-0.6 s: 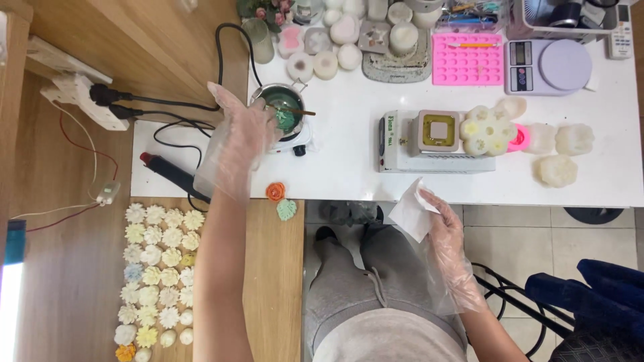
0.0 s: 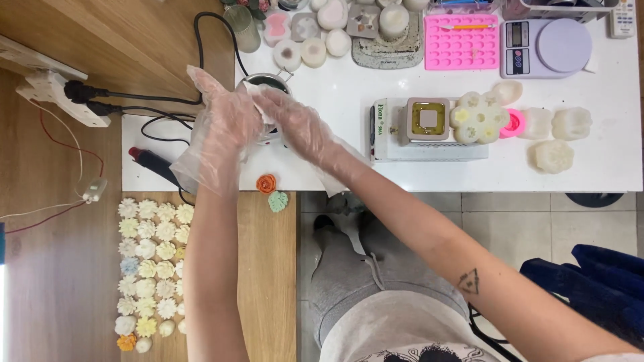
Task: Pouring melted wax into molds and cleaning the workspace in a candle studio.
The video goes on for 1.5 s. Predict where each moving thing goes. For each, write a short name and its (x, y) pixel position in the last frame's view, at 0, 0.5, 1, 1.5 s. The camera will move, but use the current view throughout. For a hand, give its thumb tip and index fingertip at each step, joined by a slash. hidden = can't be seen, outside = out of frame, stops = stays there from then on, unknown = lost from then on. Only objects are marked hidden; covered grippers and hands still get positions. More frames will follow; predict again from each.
white paper tissue: (255, 98) (300, 153) (349, 199) (345, 144)
left hand: (187, 68)/(250, 83) (285, 147)/(274, 139) (340, 204)/(338, 197) (345, 151)/(339, 150)
right hand: (280, 113)/(258, 96) (323, 173)/(310, 147) (360, 186)/(349, 189) (410, 218)/(403, 213)

